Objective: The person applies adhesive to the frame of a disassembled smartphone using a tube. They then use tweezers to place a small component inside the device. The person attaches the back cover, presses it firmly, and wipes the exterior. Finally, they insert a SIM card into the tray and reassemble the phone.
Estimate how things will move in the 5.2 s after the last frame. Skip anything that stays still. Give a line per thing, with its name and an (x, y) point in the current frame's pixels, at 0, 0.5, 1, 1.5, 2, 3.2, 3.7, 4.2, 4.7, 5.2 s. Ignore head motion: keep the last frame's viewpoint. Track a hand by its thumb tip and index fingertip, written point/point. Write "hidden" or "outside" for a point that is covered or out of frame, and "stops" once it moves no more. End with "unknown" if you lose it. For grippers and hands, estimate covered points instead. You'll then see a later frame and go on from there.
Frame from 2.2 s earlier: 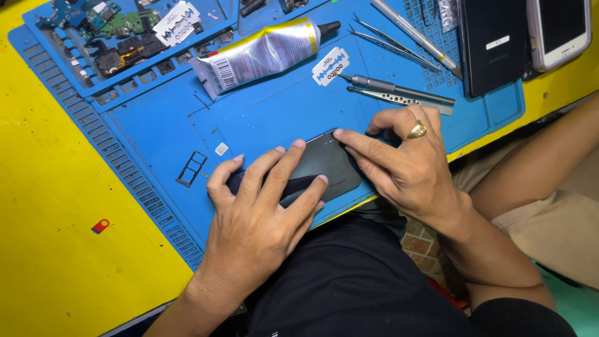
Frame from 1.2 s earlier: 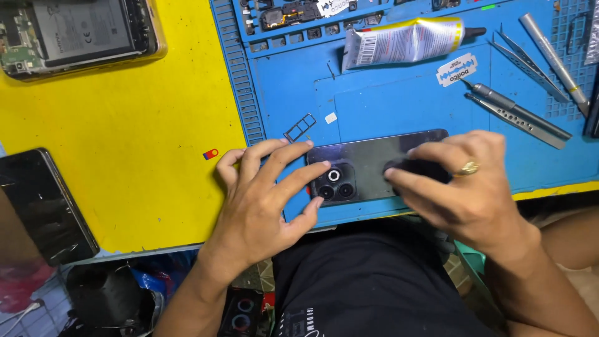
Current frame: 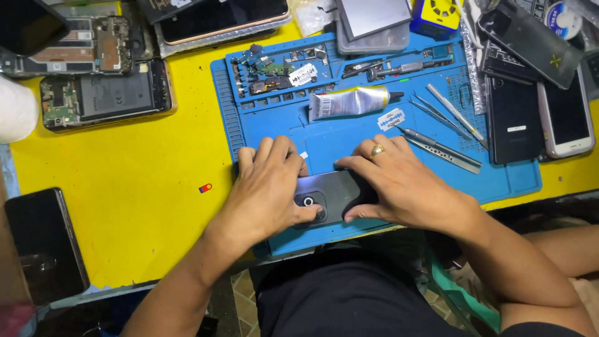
dark gray smartphone: (335, 197) (345, 197) (325, 98) (312, 124) (312, 134) (279, 127) (296, 124) (320, 146) (312, 133) (300, 134)
left hand: (318, 212)/(301, 179) (324, 211)/(306, 186) (319, 122)/(325, 118) (301, 109)/(307, 98) (302, 118)/(312, 101) (292, 138)/(289, 129) (285, 110)/(285, 86) (257, 110)/(326, 96) (249, 99)/(322, 91) (305, 118)/(305, 99)
right hand: (344, 224)/(338, 166) (365, 205)/(360, 191) (320, 167)/(322, 150) unknown

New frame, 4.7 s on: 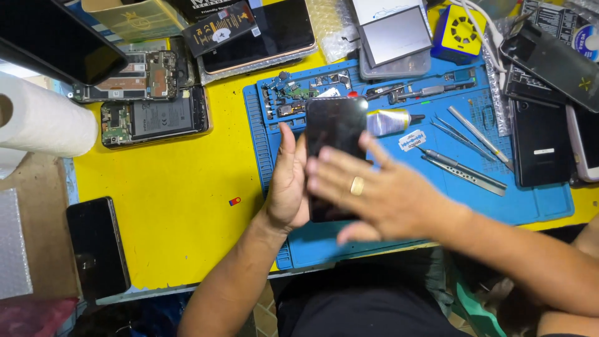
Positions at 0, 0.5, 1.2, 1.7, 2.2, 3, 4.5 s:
dark gray smartphone: (337, 157) (326, 157) (334, 162) (328, 157) (324, 153) (339, 159) (341, 203)
Dorco razor blade: (412, 140) (412, 140) (412, 140) hidden hidden hidden (380, 177)
left hand: (280, 127)/(347, 119) (331, 144)/(330, 126) (345, 159)/(336, 124) (340, 152)/(332, 124) (312, 141)/(322, 117) (329, 150)/(333, 120) (361, 209)/(341, 205)
right hand: (339, 243)/(310, 182) (365, 167)/(359, 159) (364, 171)/(362, 169) (361, 162)/(356, 161) (358, 150)/(346, 141) (386, 125)/(367, 118) (392, 177)/(392, 164)

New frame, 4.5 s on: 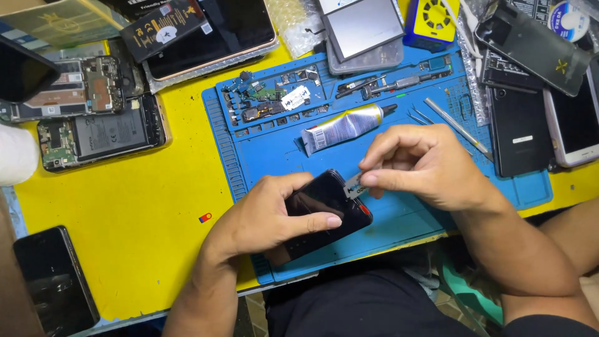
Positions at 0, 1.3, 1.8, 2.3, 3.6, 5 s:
dark gray smartphone: (316, 215) (317, 213) (316, 211) (316, 211) (346, 195) (343, 195)
Dorco razor blade: (355, 186) (356, 198) (357, 201) (358, 205) (400, 133) (400, 133)
left hand: (337, 221)/(317, 216) (338, 220)/(315, 216) (336, 219)/(319, 214) (335, 218)/(316, 214) (342, 200)/(339, 186) (324, 194)/(324, 182)
right hand: (368, 184)/(367, 169) (365, 197)/(368, 183) (367, 199)/(371, 186) (370, 204)/(374, 189) (361, 208)/(360, 170) (365, 199)/(353, 177)

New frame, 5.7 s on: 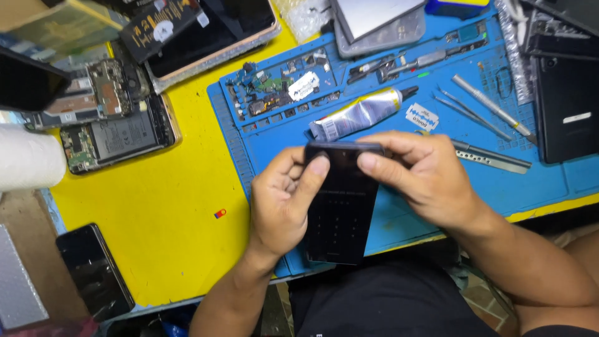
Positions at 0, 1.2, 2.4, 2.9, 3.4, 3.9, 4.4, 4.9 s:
dark gray smartphone: (341, 203) (287, 174) (318, 184) (337, 207) (340, 196) (328, 170) (305, 160) (310, 180)
left hand: (322, 166)/(326, 161) (228, 136)/(233, 121) (343, 224)/(283, 112) (364, 245)/(328, 160) (387, 265)/(415, 257) (310, 187)/(240, 56) (263, 124)/(262, 83) (237, 119)/(269, 91)
right hand: (363, 164)/(352, 149) (325, 255)/(314, 182) (346, 245)/(341, 153) (392, 261)/(352, 164) (407, 269)/(344, 176) (364, 260)/(333, 142) (382, 249)/(354, 150) (384, 174)/(393, 154)

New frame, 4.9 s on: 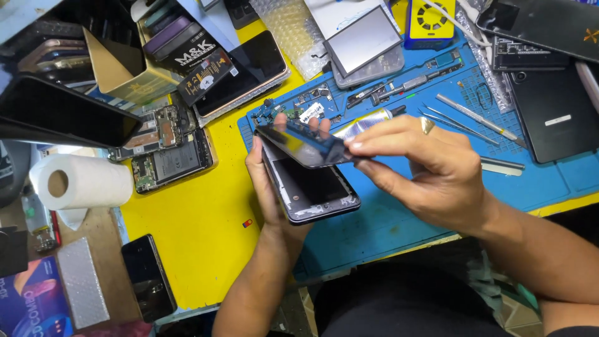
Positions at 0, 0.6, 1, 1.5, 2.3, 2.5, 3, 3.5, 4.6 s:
dark gray smartphone: (309, 178) (309, 174) (309, 174) (317, 180) (316, 180) (317, 181) (320, 181) stops
left hand: (256, 137)/(280, 117) (255, 142)/(303, 115) (256, 146)/(314, 123) (262, 148)/(322, 124) (269, 148)/(335, 134) (270, 147)/(336, 133) (270, 148)/(337, 133) (270, 149)/(333, 130) (269, 150)/(327, 128)
right hand: (358, 165)/(358, 148) (351, 81)/(352, 62) (348, 46)/(347, 22) (355, 48)/(356, 22) (346, 52)/(341, 20) (344, 53)/(339, 20) (344, 54)/(338, 24) (345, 55)/(343, 29) (351, 68)/(349, 45)

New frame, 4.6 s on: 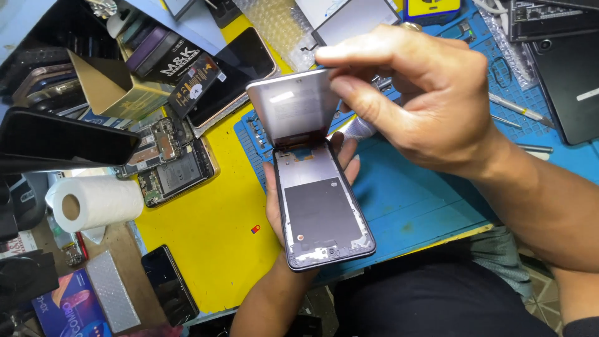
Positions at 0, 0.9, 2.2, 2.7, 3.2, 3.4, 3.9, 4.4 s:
dark gray smartphone: (318, 201) (326, 196) (381, 216) (422, 176) (416, 181) (402, 199) (342, 232) (338, 234)
left hand: (265, 163)/(325, 131) (312, 217)/(279, 158) (373, 267)/(348, 179) unknown
right hand: (335, 78)/(329, 53) (387, 233)/(357, 182) (400, 233)/(382, 206) (409, 225)/(430, 167) (406, 223)/(430, 170) (401, 227)/(416, 184) (376, 240)/(350, 221) (374, 245)/(340, 232)

